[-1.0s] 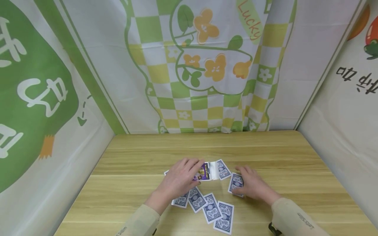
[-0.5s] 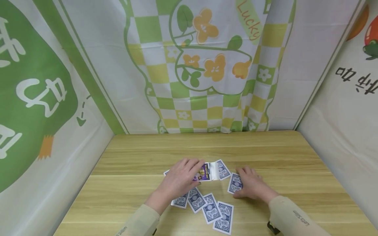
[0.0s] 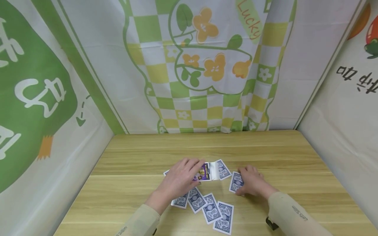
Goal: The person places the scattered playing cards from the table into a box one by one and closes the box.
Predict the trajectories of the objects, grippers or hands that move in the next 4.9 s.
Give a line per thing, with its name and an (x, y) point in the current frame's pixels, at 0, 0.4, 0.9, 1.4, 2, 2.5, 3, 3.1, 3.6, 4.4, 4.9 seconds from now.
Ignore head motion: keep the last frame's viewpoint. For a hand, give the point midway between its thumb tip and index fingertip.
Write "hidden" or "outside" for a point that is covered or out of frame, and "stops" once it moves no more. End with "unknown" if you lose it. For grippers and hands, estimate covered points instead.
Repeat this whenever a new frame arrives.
blue-backed playing card: (237, 183) (239, 183) (241, 186) (243, 190) (242, 188) (243, 188) (242, 185) (242, 184) (241, 176) (238, 169) (235, 167)
right hand: (230, 180) (232, 181) (235, 185) (236, 188) (234, 185) (235, 178) (237, 175) (237, 175) (241, 169) (241, 167) (239, 166)

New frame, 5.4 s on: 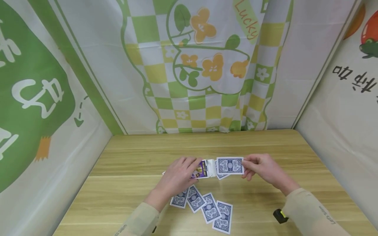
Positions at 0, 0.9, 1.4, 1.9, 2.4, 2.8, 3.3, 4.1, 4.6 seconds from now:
blue-backed playing card: (230, 166) (225, 167) (224, 169) (224, 170) (224, 170) (224, 169) (223, 171) (219, 173) (217, 173)
right hand: (234, 165) (230, 167) (228, 168) (228, 168) (227, 167) (227, 165) (225, 167) (222, 171) (220, 172)

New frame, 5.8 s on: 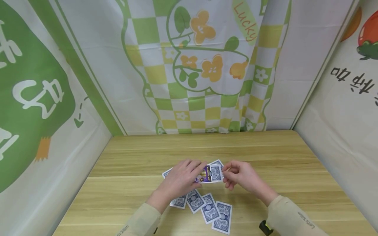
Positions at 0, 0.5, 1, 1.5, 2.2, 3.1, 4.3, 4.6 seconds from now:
blue-backed playing card: (222, 218) (222, 218) (222, 218) (222, 218) (222, 218) (223, 211) (228, 202) (229, 199)
right hand: (216, 172) (214, 173) (212, 175) (214, 177) (215, 196) (212, 205) (219, 194) (221, 187)

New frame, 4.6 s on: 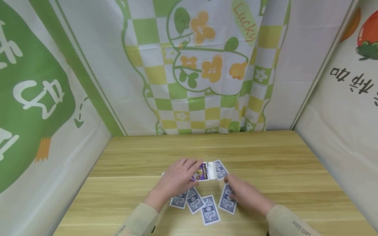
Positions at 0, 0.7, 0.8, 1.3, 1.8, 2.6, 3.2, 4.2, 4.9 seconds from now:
blue-backed playing card: (229, 199) (233, 195) (234, 193) (235, 188) (234, 176) (233, 170) (228, 166) (223, 170) (222, 172)
right hand: (221, 187) (225, 180) (226, 180) (229, 176) (232, 168) (234, 162) (233, 161) (228, 165) (227, 167)

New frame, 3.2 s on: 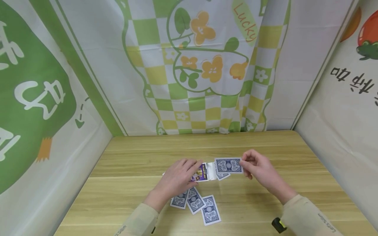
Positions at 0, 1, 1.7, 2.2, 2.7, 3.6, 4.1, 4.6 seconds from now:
blue-backed playing card: (229, 166) (224, 170) (223, 172) (223, 172) (224, 171) (223, 172) (218, 174) (217, 174)
right hand: (234, 161) (228, 165) (228, 167) (227, 167) (228, 165) (227, 167) (222, 170) (219, 171)

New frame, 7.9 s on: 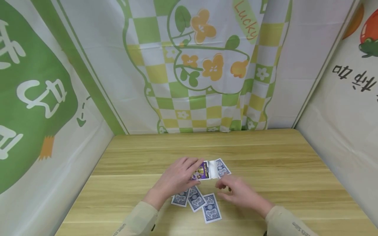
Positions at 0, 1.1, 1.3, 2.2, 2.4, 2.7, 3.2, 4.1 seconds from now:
blue-backed playing card: (211, 208) (210, 207) (212, 207) (218, 208) (219, 208) (220, 206) (222, 204) (224, 203)
right hand: (211, 190) (204, 203) (205, 203) (213, 206) (214, 206) (214, 205) (216, 202) (216, 200)

